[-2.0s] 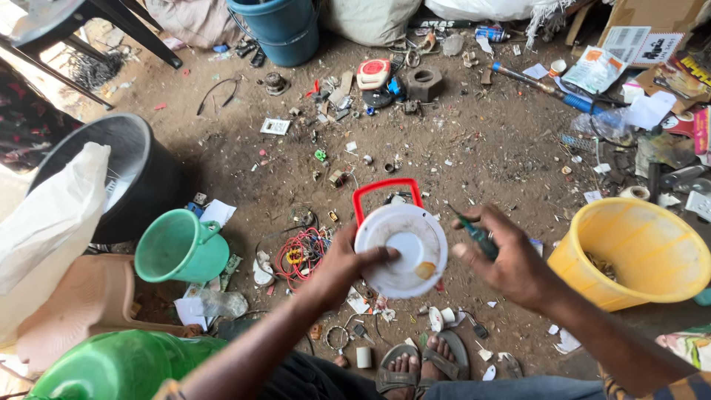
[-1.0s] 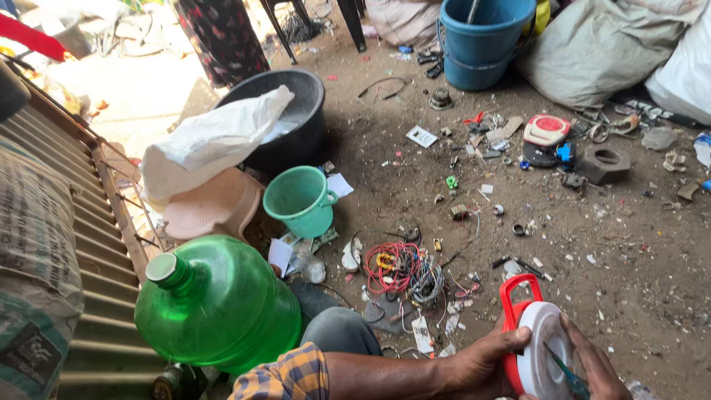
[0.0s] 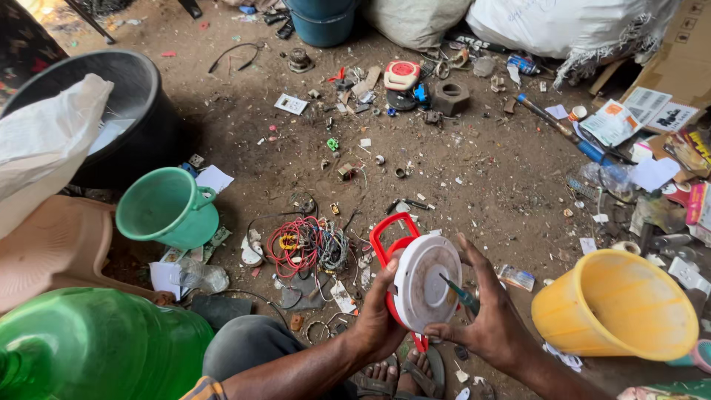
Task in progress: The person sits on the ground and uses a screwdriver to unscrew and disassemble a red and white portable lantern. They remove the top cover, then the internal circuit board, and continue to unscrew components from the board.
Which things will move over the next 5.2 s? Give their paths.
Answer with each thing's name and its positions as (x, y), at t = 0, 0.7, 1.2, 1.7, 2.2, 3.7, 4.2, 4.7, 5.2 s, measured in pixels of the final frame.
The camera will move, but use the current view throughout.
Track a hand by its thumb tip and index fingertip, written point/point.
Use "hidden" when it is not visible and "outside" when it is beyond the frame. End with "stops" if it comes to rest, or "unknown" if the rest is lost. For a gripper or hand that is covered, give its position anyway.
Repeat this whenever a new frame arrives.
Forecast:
teal screwdriver: (462, 296) (456, 299) (451, 301) (458, 303) (449, 292) (468, 332) (458, 325) (447, 319) (435, 314)
red plastic frame with handle: (398, 264) (402, 264) (398, 262) (397, 269) (386, 265) (393, 247) (404, 269) (387, 249) (376, 236)
white round cover: (429, 282) (437, 280) (435, 281) (441, 287) (415, 273) (429, 270) (430, 294) (415, 269) (408, 262)
left hand: (387, 266)/(423, 255) (407, 277)/(421, 261) (401, 279)/(395, 234) (405, 282)/(401, 240) (383, 260)/(419, 248) (388, 279)/(419, 264) (405, 293)/(414, 241) (391, 271)/(410, 235) (377, 258)/(406, 242)
right hand: (427, 334)/(466, 235) (421, 336)/(466, 234) (412, 336)/(469, 238) (421, 347)/(473, 238) (422, 319)/(443, 237) (470, 322)/(466, 311) (459, 297)/(451, 279) (473, 325)/(455, 299) (479, 354)/(449, 317)

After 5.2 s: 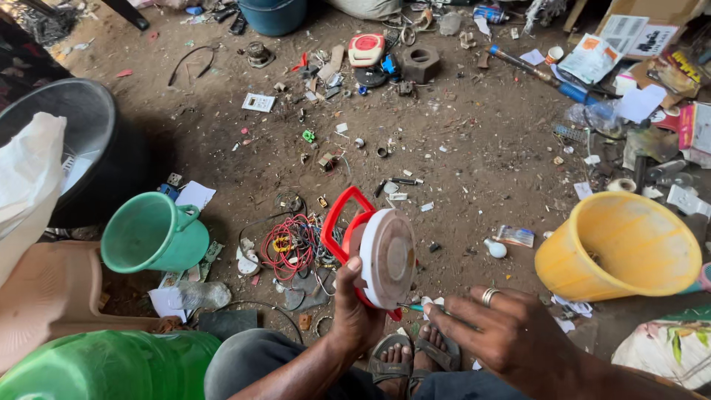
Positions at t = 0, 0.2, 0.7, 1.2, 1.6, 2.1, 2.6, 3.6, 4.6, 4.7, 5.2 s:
teal screwdriver: (422, 308) (430, 306) (432, 306) (425, 306) (438, 311) (436, 312) (438, 310) (439, 311) (441, 310) (438, 312) (446, 300)
red plastic frame with handle: (352, 239) (354, 235) (355, 239) (353, 234) (372, 243) (370, 245) (372, 244) (365, 245) stops
white round cover: (389, 259) (394, 253) (396, 255) (396, 250) (408, 263) stops
left hand: (354, 263)/(386, 236) (353, 263)/(381, 240) (357, 265)/(382, 243) (353, 258)/(380, 237) (377, 273)/(377, 241) (375, 267)/(387, 245) (376, 267)/(391, 250) (369, 263)/(391, 245) stops
right hand: (471, 340)/(435, 310) (457, 341)/(436, 309) (450, 329)/(439, 301) (451, 332)/(438, 309) (452, 331)/(442, 306) (454, 329)/(442, 309) (451, 330)/(452, 308) (453, 336)/(450, 303) (475, 327)/(457, 299) (474, 327)/(449, 300) (475, 307)/(458, 283)

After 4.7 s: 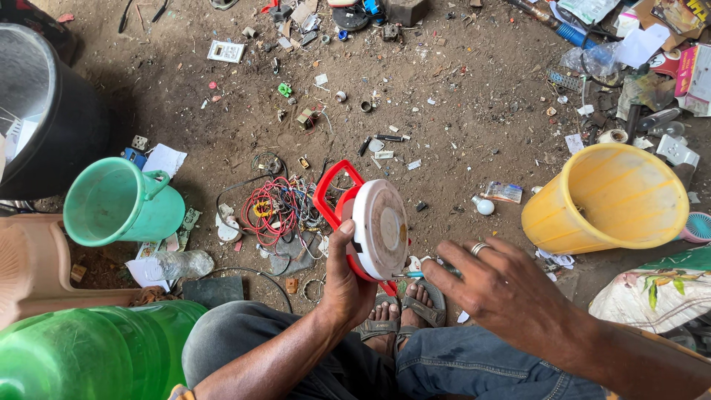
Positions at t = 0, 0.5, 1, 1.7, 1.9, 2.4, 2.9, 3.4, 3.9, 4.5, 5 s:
teal screwdriver: (420, 274) (427, 262) (430, 276) (513, 174) (510, 169) (443, 185) (421, 201) (441, 131) (423, 253) (499, 175) (441, 241)
red plastic frame with handle: (342, 213) (339, 213) (350, 219) (343, 211) (292, 192) (188, 176) (228, 174) (280, 191) (377, 230) (395, 233) (390, 236)
white round cover: (381, 229) (378, 226) (382, 234) (421, 170) (419, 171) (395, 208) (387, 222) (369, 196) stops
dark green plastic ring: hidden hidden hidden (357, 212) (311, 190) (201, 171) (240, 171) (286, 194) (385, 245) (454, 170) (491, 151)
white disc with green circuit board: hidden hidden hidden (349, 222) (305, 203) (207, 183) (246, 185) (296, 200) (385, 237) (402, 238) (411, 242)
left hand: (343, 228)/(376, 208) (340, 225)/(372, 205) (353, 230)/(388, 214) (307, 206)/(355, 185) (250, 194)/(306, 160) (130, 188)/(207, 136) (179, 181)/(235, 144) (233, 189)/(291, 158) (356, 220)/(393, 211) (378, 235)/(391, 225) (372, 222)/(394, 220)
right hand: (457, 288)/(430, 262) (458, 268)/(440, 244) (402, 299)/(400, 211) (498, 165)/(478, 170) (495, 163)/(481, 169) (431, 189)/(435, 182) (414, 204)/(419, 200) (420, 134)/(430, 139) (398, 283)/(382, 196) (456, 208)/(487, 127) (413, 270)/(413, 211)

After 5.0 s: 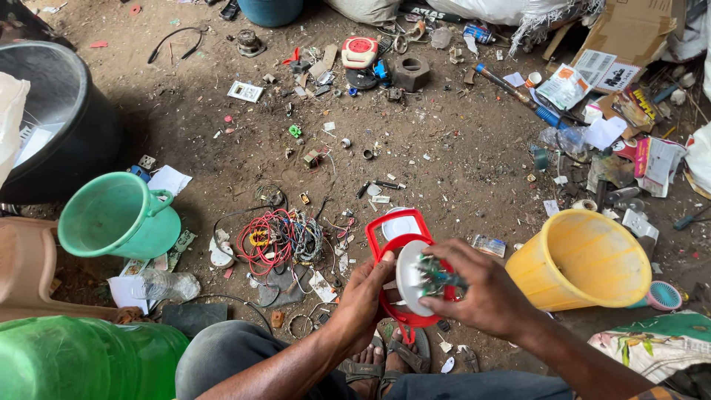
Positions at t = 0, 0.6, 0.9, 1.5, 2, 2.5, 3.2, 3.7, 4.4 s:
teal screwdriver: (450, 280) (559, 200) (462, 281) (469, 297) (472, 315) (467, 316) (465, 317) (438, 313) (461, 324)
red plastic frame with handle: (404, 270) (422, 226) (428, 199) stops
dark green plastic ring: (502, 202) (547, 185) (571, 175) stops
white disc with green circuit board: (422, 278) (526, 200) (418, 280) (395, 307) (381, 310) (380, 311) (382, 312) (384, 323) (382, 324)
left hand: (387, 256)/(404, 258) (384, 209)/(361, 197) (384, 254)/(405, 238) (370, 272)/(403, 263) (368, 272)/(395, 269) (375, 281)/(397, 274) (390, 299)/(404, 283) (393, 289)/(397, 298) (388, 298)/(398, 300)
right hand: (423, 305)/(426, 250) (543, 222)/(535, 191) (434, 311)/(431, 251) (462, 313)/(441, 275) (467, 335)/(451, 301) (463, 335)/(448, 302) (462, 337)/(443, 301) (463, 338)/(442, 307) (456, 340)/(446, 314)

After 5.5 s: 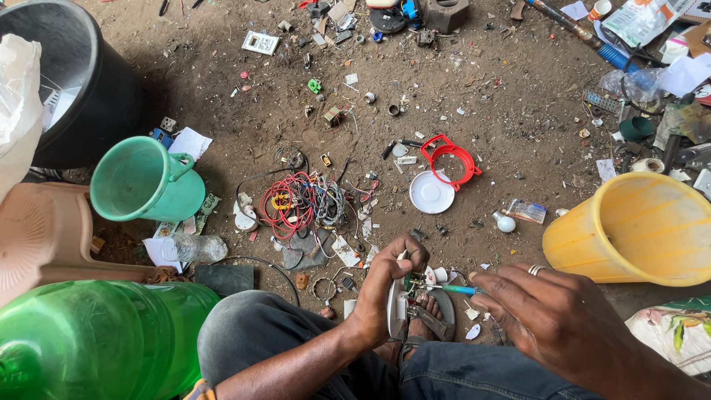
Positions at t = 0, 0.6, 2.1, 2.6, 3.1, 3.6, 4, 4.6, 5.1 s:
teal screwdriver: (464, 290) (464, 286) (466, 291) (468, 288) (478, 273) (450, 253) (480, 228) (496, 271) (487, 273)
white disc with green circuit board: (400, 294) (400, 292) (413, 299) (418, 303) (418, 295) (358, 237) (372, 240) (397, 269) (395, 267)
left hand: (403, 266)/(413, 271) (398, 255)/(410, 263) (411, 256)/(433, 263) (418, 259)/(450, 249) (408, 268)/(443, 237) (316, 209)/(358, 171) (331, 214)/(375, 184) (383, 254)/(421, 225) (393, 270)/(415, 228)
right hand: (492, 313)/(479, 281) (482, 318)/(471, 276) (444, 298)/(446, 279) (447, 298)/(447, 280) (453, 282)/(456, 268) (442, 259)/(448, 246) (457, 232)/(459, 223) (498, 290)/(486, 256) (492, 287)/(474, 264)

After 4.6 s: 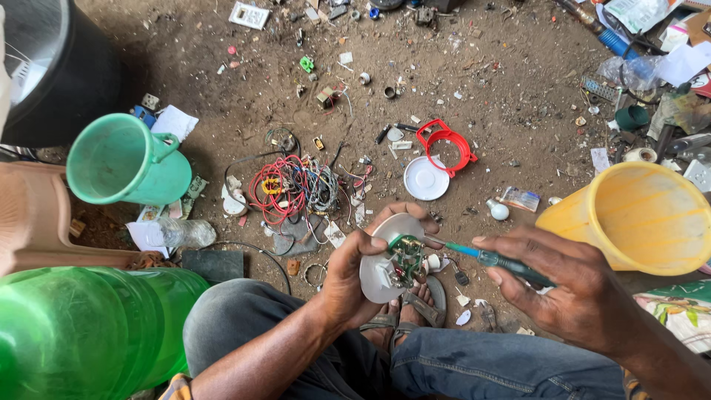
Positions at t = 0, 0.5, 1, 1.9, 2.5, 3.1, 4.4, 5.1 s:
teal screwdriver: (494, 261) (485, 263) (485, 265) (479, 261) (483, 266) (465, 259) (453, 275) (463, 269)
white disc with green circuit board: (393, 258) (391, 256) (393, 250) (397, 253) (397, 251) (399, 249) (417, 284) (419, 267)
left hand: (379, 243)/(418, 212) (390, 260)/(412, 215) (395, 269)/(411, 217) (407, 274)/(423, 229) (404, 270)/(421, 228) (403, 266)/(421, 230) (414, 258)/(441, 229) (428, 275)/(441, 233)
right hand: (495, 280)/(485, 246) (489, 277)/(472, 253) (490, 274)/(470, 252) (491, 283)/(481, 255) (485, 284)/(481, 256) (490, 278)/(474, 246) (446, 287)/(444, 265) (443, 280)/(449, 263)

